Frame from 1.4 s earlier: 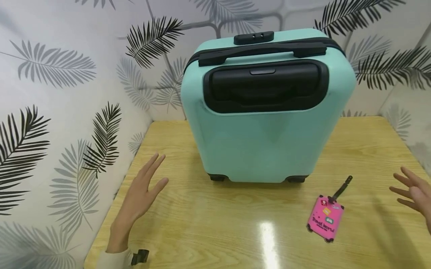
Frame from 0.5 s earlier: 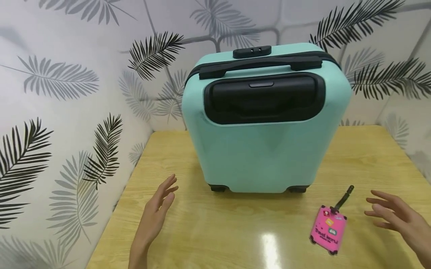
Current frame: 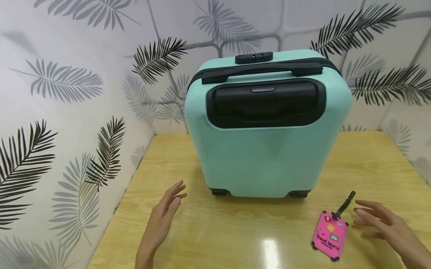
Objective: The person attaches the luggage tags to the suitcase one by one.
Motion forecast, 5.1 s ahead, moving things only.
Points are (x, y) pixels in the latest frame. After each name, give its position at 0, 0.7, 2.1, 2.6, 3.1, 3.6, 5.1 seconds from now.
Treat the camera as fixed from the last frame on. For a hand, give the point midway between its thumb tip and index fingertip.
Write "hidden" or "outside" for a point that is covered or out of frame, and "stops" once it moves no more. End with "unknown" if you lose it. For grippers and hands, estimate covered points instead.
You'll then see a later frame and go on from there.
pink luggage tag with black strap: (330, 235) (330, 235) (324, 236) (327, 234) (325, 224) (329, 216) (336, 211)
left hand: (186, 185) (193, 188) (201, 188) (205, 188) (207, 188) (211, 185) (224, 175)
right hand: (347, 197) (325, 209) (318, 207) (324, 205) (329, 201) (336, 195) (353, 186)

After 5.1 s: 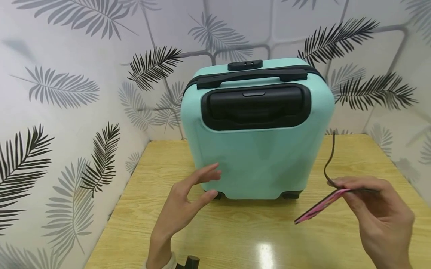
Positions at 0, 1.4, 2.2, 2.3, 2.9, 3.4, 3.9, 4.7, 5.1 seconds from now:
pink luggage tag with black strap: (322, 205) (287, 181) (278, 168) (278, 164) (279, 151) (287, 130) (285, 108) (281, 95) (279, 95)
left hand: (218, 176) (252, 144) (264, 121) (264, 118) (262, 106) (263, 101) (260, 94) (258, 88) (257, 88)
right hand: (337, 182) (299, 153) (289, 139) (288, 135) (289, 120) (299, 99) (297, 78) (289, 66) (286, 66)

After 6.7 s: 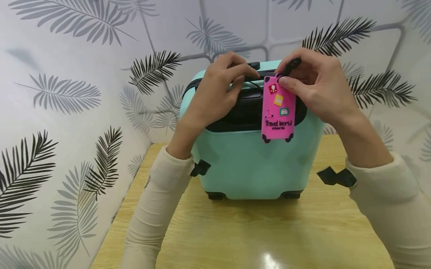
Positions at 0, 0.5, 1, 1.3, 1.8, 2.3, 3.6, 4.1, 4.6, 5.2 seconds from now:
pink luggage tag with black strap: (278, 109) (278, 111) (279, 113) (279, 114) (276, 117) (275, 116) (268, 117) (264, 111) (264, 108) (260, 106)
left hand: (246, 82) (244, 79) (250, 75) (252, 70) (250, 73) (247, 72) (249, 71) (246, 72) stops
right hand: (274, 80) (274, 83) (273, 85) (273, 86) (269, 91) (267, 94) (261, 96) (262, 92) (261, 89) (253, 82)

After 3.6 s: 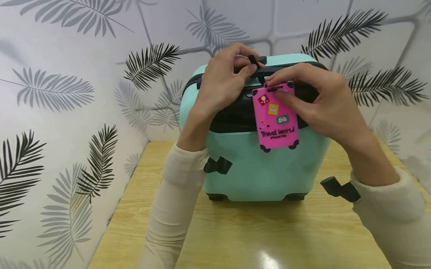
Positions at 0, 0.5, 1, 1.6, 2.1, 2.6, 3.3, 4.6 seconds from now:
pink luggage tag with black strap: (275, 117) (271, 110) (271, 107) (267, 105) stops
right hand: (269, 94) (270, 90) (268, 87) (260, 79) (262, 75) stops

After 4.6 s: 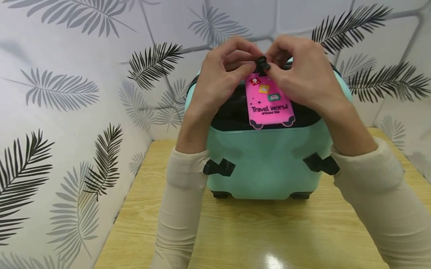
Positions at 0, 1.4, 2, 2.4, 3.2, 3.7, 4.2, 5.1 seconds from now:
left hand: (256, 65) (256, 66) (257, 66) (257, 66) (261, 71) stops

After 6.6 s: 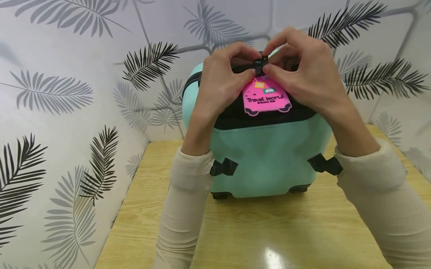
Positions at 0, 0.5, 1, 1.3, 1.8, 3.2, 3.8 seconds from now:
right hand: (262, 67) (257, 76) (257, 75) (259, 72) (261, 70) (253, 60) (254, 62)

